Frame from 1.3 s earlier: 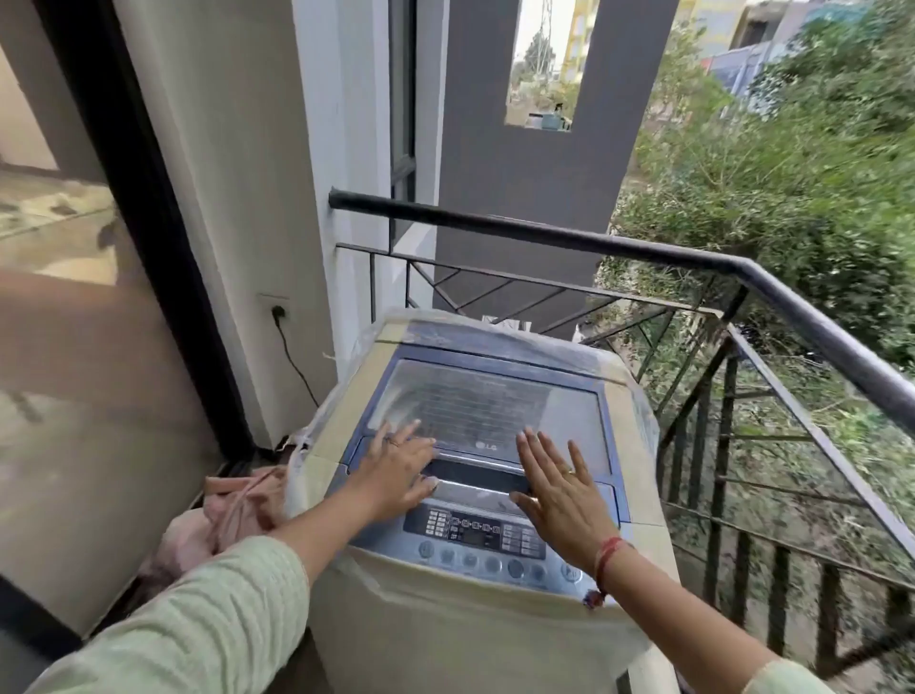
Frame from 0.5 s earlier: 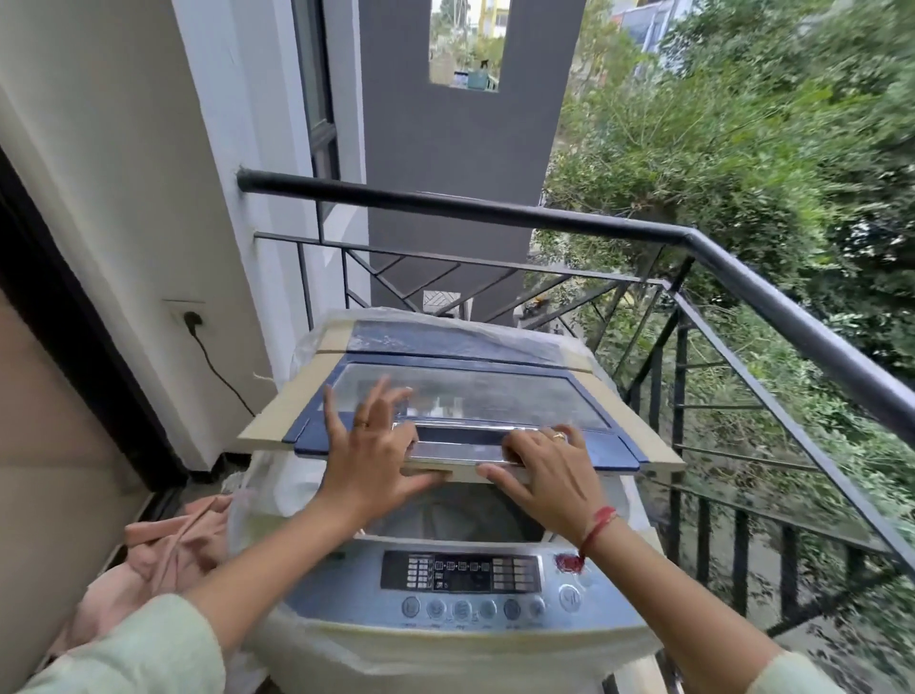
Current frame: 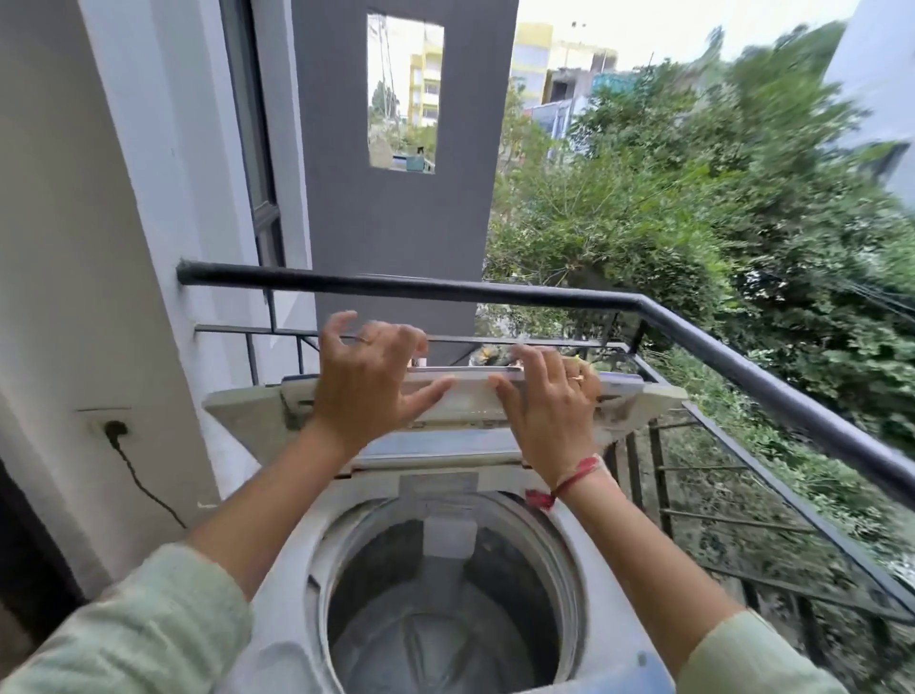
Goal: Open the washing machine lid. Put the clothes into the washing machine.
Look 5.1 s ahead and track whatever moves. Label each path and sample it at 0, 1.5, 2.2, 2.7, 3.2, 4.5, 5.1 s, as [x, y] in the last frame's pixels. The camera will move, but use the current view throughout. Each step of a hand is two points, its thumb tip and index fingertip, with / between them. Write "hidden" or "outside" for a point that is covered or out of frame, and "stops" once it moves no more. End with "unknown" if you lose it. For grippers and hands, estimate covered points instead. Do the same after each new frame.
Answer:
washing machine lid with window: [446, 411] [428, 371] [302, 396] stops
large peach cloth: outside outside outside outside outside outside [50, 636]
left hand: [446, 362]/[413, 343] [403, 320]/[380, 260] [373, 405]/[355, 354] outside outside outside outside/[38, 651]
right hand: [488, 375]/[511, 344] [455, 317]/[484, 265] [440, 379]/[468, 320] outside/[379, 619] outside outside [86, 519]/[63, 510]

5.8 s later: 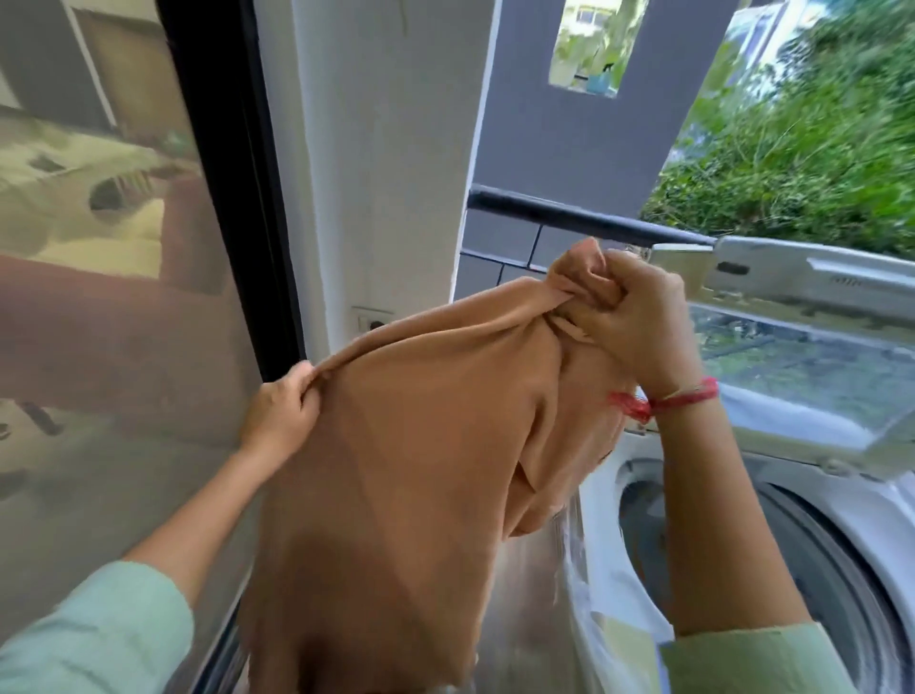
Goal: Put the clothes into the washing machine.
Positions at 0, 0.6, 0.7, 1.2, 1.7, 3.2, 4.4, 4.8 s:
large peach cloth: [415, 472] [415, 555] [422, 551] [336, 515] [198, 553] [392, 556] [339, 560] [354, 514]
left hand: [305, 386]/[307, 386] [360, 481]/[364, 424] [413, 464]/[421, 384] [309, 318]/[317, 330] [54, 327]/[71, 376] [400, 403]/[407, 399] [339, 399]/[340, 372] [330, 342]/[332, 317]
right hand: [552, 303]/[593, 311] [477, 345]/[481, 353] [455, 347]/[466, 348] [434, 513]/[431, 425] [277, 543]/[292, 490] [431, 416]/[453, 384] [399, 467]/[420, 430] [489, 342]/[493, 346]

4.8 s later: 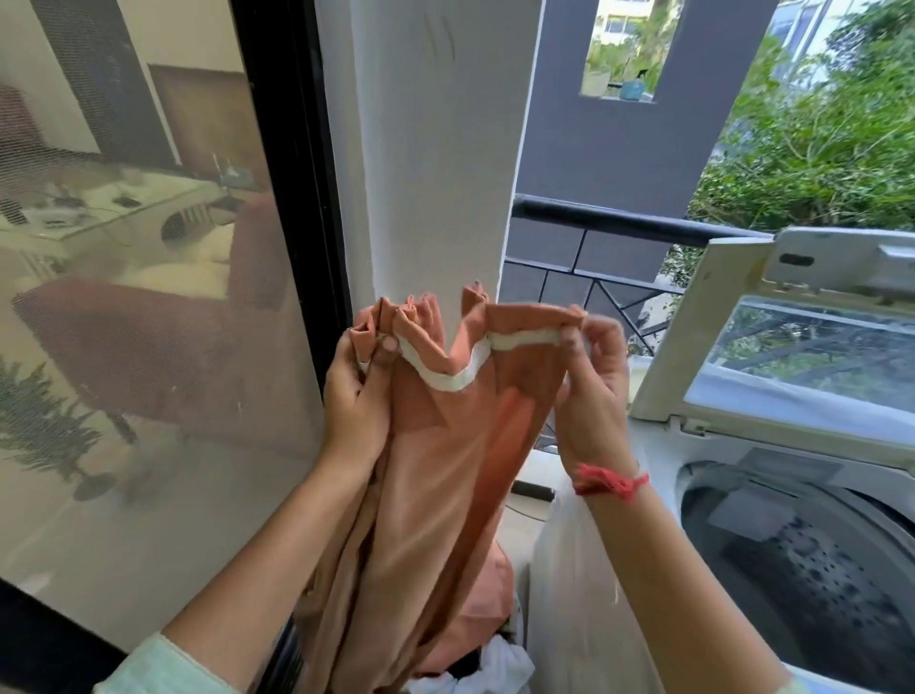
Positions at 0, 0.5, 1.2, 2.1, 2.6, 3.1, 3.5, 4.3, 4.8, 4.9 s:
large peach cloth: [429, 494] [543, 514] [909, 547] [583, 580] [790, 488] [672, 510] [591, 531] [583, 531] [513, 561] [510, 555]
left hand: [405, 334]/[405, 313] [565, 367]/[628, 362] [870, 583]/[762, 463] [578, 583]/[580, 565] [783, 465]/[768, 454] [553, 552]/[532, 491] [447, 639]/[425, 573] [404, 604]/[392, 563] [394, 622]/[394, 553] [389, 621]/[394, 555]
right hand: [551, 332]/[556, 335] [599, 393]/[630, 383] outside [626, 601]/[618, 549] [883, 477]/[882, 439] [725, 478]/[712, 462] [548, 578]/[539, 533] [450, 554]/[455, 497] [456, 559]/[450, 554] [458, 547]/[453, 549]

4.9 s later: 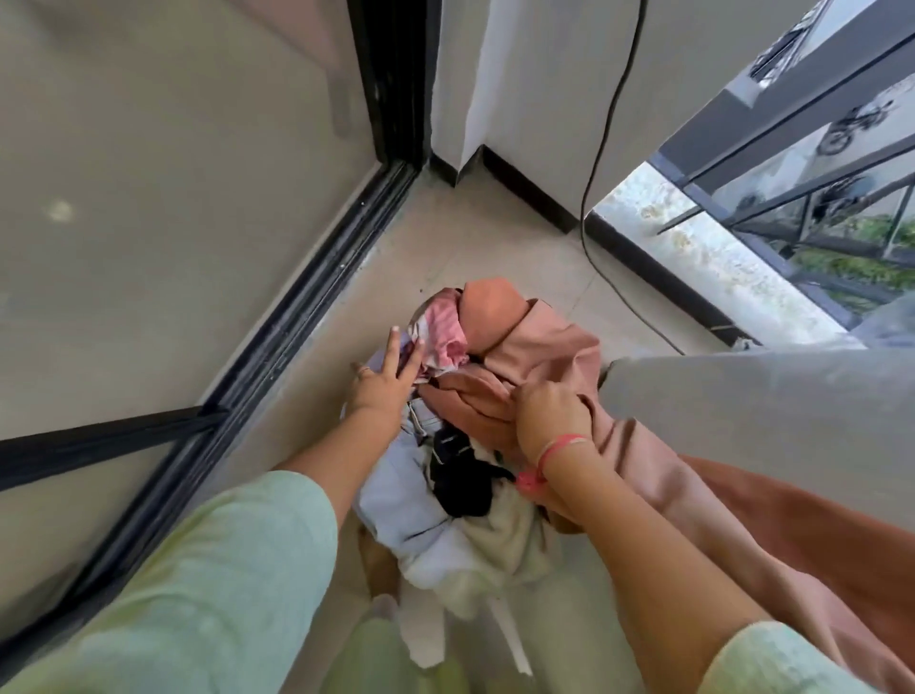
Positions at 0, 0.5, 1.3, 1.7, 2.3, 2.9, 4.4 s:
large peach cloth: [629, 465] [576, 473] outside outside hidden hidden outside
left hand: [385, 418]/[419, 334] [428, 423]/[403, 305] outside unknown
right hand: [535, 396]/[524, 383] [654, 511]/[627, 513] unknown

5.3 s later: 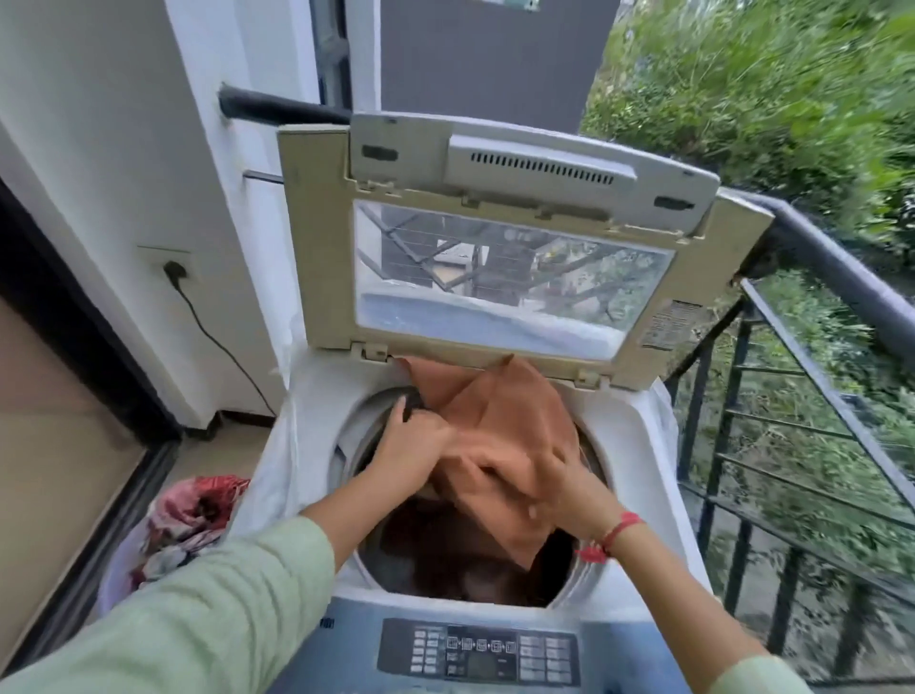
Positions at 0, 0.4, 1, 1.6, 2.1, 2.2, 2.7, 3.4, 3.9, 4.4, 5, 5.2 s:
large peach cloth: [497, 444] [454, 529] stops
white towel: [230, 624] [230, 624] [230, 624] [230, 624] [230, 624] [230, 624] [204, 616] [168, 432] [227, 345] [433, 369] [454, 425] [441, 406]
left hand: [423, 465]/[432, 452] [411, 488]/[410, 451] [53, 516]/[43, 486] outside/[1, 576] [117, 630]/[139, 598] [131, 642]/[156, 601] [138, 637]/[157, 587] [117, 536]/[112, 484] [67, 323]/[94, 321] [312, 228]/[318, 246] [466, 298]/[449, 305] [456, 297]/[438, 305]
right hand: [541, 511]/[535, 481] [494, 491]/[487, 466] [150, 469]/[136, 455] [135, 533]/[144, 520] [205, 646]/[217, 582] [224, 634]/[223, 595] [227, 592]/[220, 588] [157, 434]/[151, 426] [178, 337]/[172, 330] [500, 387]/[508, 399] [461, 454]/[493, 393] [499, 447]/[501, 440]

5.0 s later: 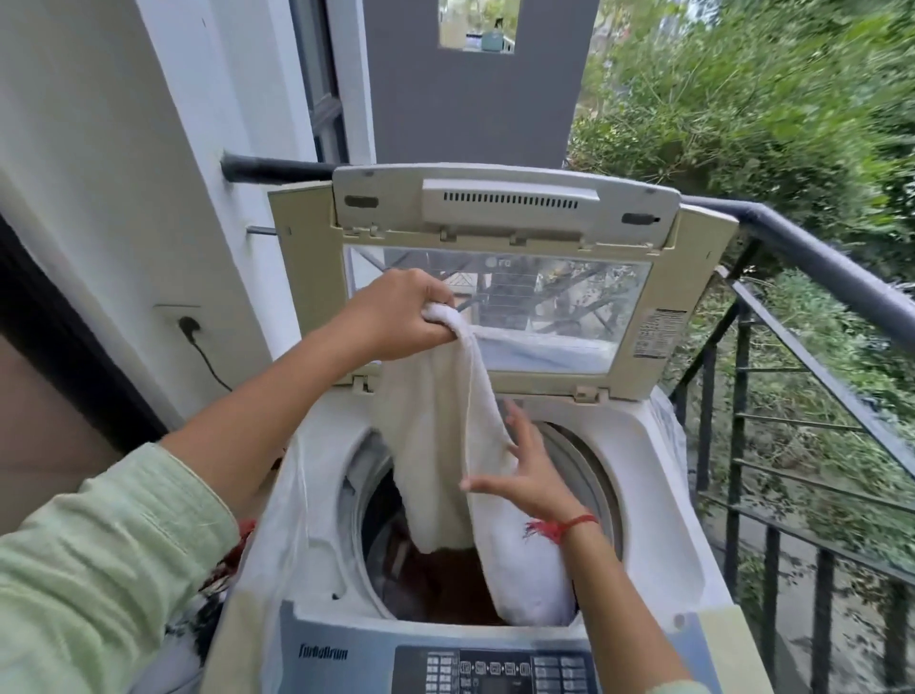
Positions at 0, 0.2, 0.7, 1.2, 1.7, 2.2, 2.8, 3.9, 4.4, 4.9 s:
white towel: [457, 451] [445, 434] [479, 452] [477, 565] [524, 564] [524, 564] hidden hidden hidden hidden
small dark navy garment: [229, 633] [229, 633] [229, 633] [229, 633] [229, 633] [229, 633] [229, 633] [211, 607] [217, 630] [256, 617]
light gray garment: [176, 667] [176, 667] [176, 667] [176, 667] [176, 667] [176, 667] [176, 667] [176, 667] [176, 667] [192, 658]
left hand: [451, 327]/[436, 334] [443, 327]/[425, 335] [417, 376]/[444, 369] [436, 545]/[438, 533] [168, 493]/[176, 480] [5, 553]/[16, 541] [81, 651]/[93, 644] [175, 673]/[175, 612] [196, 652]/[189, 614] [168, 685]/[175, 658]
right hand: [463, 478]/[492, 415] [504, 469]/[505, 462] [562, 450]/[533, 441] [529, 551]/[509, 541] [257, 496]/[245, 489] [132, 508]/[143, 495] [178, 619]/[191, 612] [199, 635]/[203, 629] [205, 626]/[234, 619] [250, 624]/[253, 630]

